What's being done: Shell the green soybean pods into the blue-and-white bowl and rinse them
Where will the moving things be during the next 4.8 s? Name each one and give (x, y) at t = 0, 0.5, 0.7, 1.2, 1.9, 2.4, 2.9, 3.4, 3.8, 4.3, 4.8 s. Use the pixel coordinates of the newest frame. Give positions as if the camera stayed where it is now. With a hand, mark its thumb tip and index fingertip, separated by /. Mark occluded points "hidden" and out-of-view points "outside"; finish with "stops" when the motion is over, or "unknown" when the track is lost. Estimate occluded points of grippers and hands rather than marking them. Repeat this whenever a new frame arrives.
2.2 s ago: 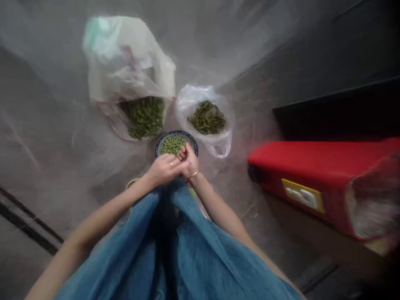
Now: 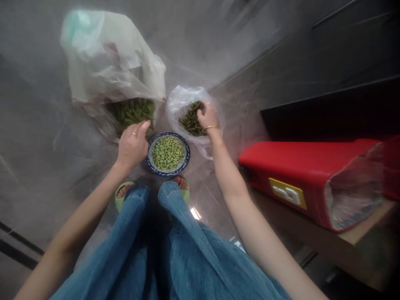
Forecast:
green soybean pod: hidden hidden hidden (201, 110) (217, 114) (169, 150) (167, 159) stops
left hand: (143, 138)/(151, 123) (149, 142)/(157, 130) (151, 143)/(160, 132) (150, 145)/(159, 135) (154, 147)/(163, 138) (166, 154)/(171, 138) (165, 160)/(170, 152) (165, 160)/(169, 153) (166, 157)/(166, 144) (164, 157)/(168, 146) (165, 159)/(170, 150)
right hand: (199, 110)/(199, 102) (190, 116)/(193, 115) (193, 115)/(193, 115) (204, 114)/(201, 110) (216, 112)/(216, 112) (172, 146)/(171, 152) (164, 152)/(170, 165) (167, 156)/(165, 161) (170, 155)/(165, 159) (168, 154)/(165, 158) (167, 153)/(170, 164)

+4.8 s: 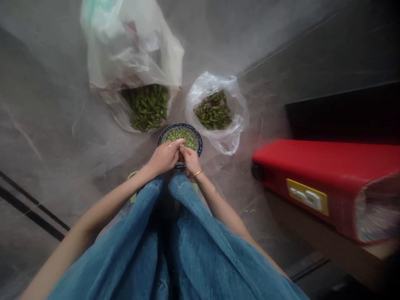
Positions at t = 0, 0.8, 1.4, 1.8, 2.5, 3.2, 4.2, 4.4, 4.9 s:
green soybean pod: (180, 148) (177, 153) (166, 138) (170, 142) hidden hidden hidden hidden hidden
green soybean pod: hidden hidden hidden hidden hidden (208, 108) (181, 140) (180, 148) (181, 150)
left hand: (177, 151)/(183, 141) (177, 146)/(178, 138) (171, 137)/(173, 122) (174, 141)/(178, 132) (163, 134)/(170, 129) (169, 140)/(176, 137) (178, 146)/(183, 131) (179, 151)/(186, 139) (177, 149)/(186, 141)
right hand: (179, 144)/(181, 156) (178, 151)/(180, 159) (183, 148)/(183, 147) (181, 147)/(177, 148) (201, 120)/(202, 117) (206, 108)/(202, 106) (182, 137)/(182, 147) (178, 142)/(183, 154) (180, 138)/(183, 155)

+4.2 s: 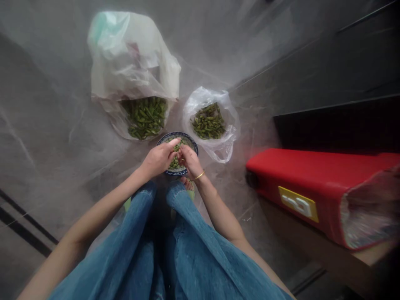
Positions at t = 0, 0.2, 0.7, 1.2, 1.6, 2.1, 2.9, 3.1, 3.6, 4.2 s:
green soybean pod: (178, 148) (176, 156) (177, 157) (173, 160) (173, 157) (175, 154) (175, 163) (175, 163) (172, 157) (174, 157)
left hand: (175, 153)/(180, 140) (176, 159)/(182, 147) (173, 157)/(182, 149) (171, 158)/(178, 156) (172, 153)/(178, 154) (175, 151)/(173, 148) (173, 161)/(178, 160) (174, 161)/(178, 162) (171, 152)/(170, 147) (173, 158)/(177, 150)
right hand: (179, 145)/(179, 155) (175, 150)/(179, 161) (177, 146)/(180, 163) (172, 152)/(169, 156) (176, 152)/(169, 154) (178, 153)/(174, 161) (174, 157)/(175, 164) (173, 157)/(173, 165) (173, 157)/(170, 163) (175, 155)/(173, 164)

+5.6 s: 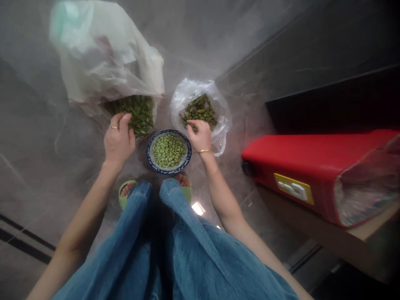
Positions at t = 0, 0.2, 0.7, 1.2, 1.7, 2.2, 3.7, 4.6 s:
green soybean pod: hidden hidden (202, 112) (174, 143) (165, 150) (162, 152) (164, 151) (161, 154)
left hand: (132, 131)/(132, 115) (143, 136)/(146, 125) (154, 141)/(160, 133) (166, 150)/(170, 137) (161, 152)/(168, 144) (160, 153)/(165, 148) (163, 157)/(166, 145) (163, 153)/(161, 143)
right hand: (187, 127)/(184, 124) (185, 121)/(186, 121) (199, 113)/(200, 112) (176, 143)/(175, 142) (166, 142)/(171, 156) (165, 151)/(156, 157) (166, 148)/(168, 159) (162, 155)/(164, 159)

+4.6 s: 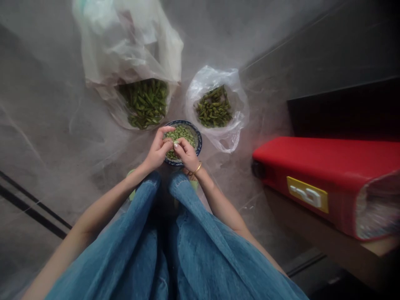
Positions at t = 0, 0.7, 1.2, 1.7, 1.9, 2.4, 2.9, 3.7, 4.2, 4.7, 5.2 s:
green soybean pod: hidden hidden hidden hidden (218, 125) (178, 144) (187, 154) (187, 145) (184, 150) (186, 150) (182, 153)
left hand: (175, 142)/(174, 131) (142, 120)/(140, 101) (163, 136)/(170, 124) (167, 137)/(174, 126) (167, 137)/(176, 127) (176, 143)/(179, 130) (183, 153)/(191, 148) (189, 144)/(189, 139) (183, 142)/(185, 144) (185, 150)/(186, 143) (183, 149)/(181, 140)
right hand: (174, 144)/(175, 149) (210, 124)/(202, 136) (208, 133)/(209, 128) (212, 130)/(210, 127) (216, 126)/(216, 124) (179, 147)/(181, 144) (188, 143)/(185, 158) (192, 145)/(183, 154) (191, 146)/(182, 153) (189, 145)/(184, 154) (184, 147)/(181, 154)

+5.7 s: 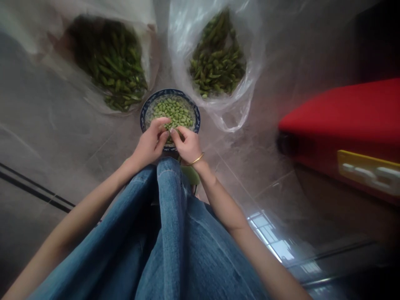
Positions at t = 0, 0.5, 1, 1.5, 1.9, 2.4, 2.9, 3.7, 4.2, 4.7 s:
green soybean pod: (169, 131) (172, 132) (170, 130) (135, 100) hidden hidden hidden hidden hidden hidden
green soybean pod: hidden hidden hidden hidden hidden hidden (216, 66) (162, 128) (166, 130) (160, 128)
left hand: (169, 134)/(170, 122) (169, 137)/(174, 126) (170, 131)/(173, 128) (134, 103)/(132, 96) (116, 100)/(103, 81) (139, 109)/(141, 94) (150, 117)/(158, 108) (159, 129)/(167, 118) (162, 132)/(169, 124) (157, 125)/(156, 114)
right hand: (168, 129)/(174, 141) (170, 126)/(175, 140) (166, 124)/(166, 135) (197, 105)/(194, 105) (200, 99)/(200, 96) (184, 111)/(184, 107) (214, 67)/(214, 67) (159, 130)/(165, 141) (161, 123)/(166, 135) (157, 131)/(164, 143)

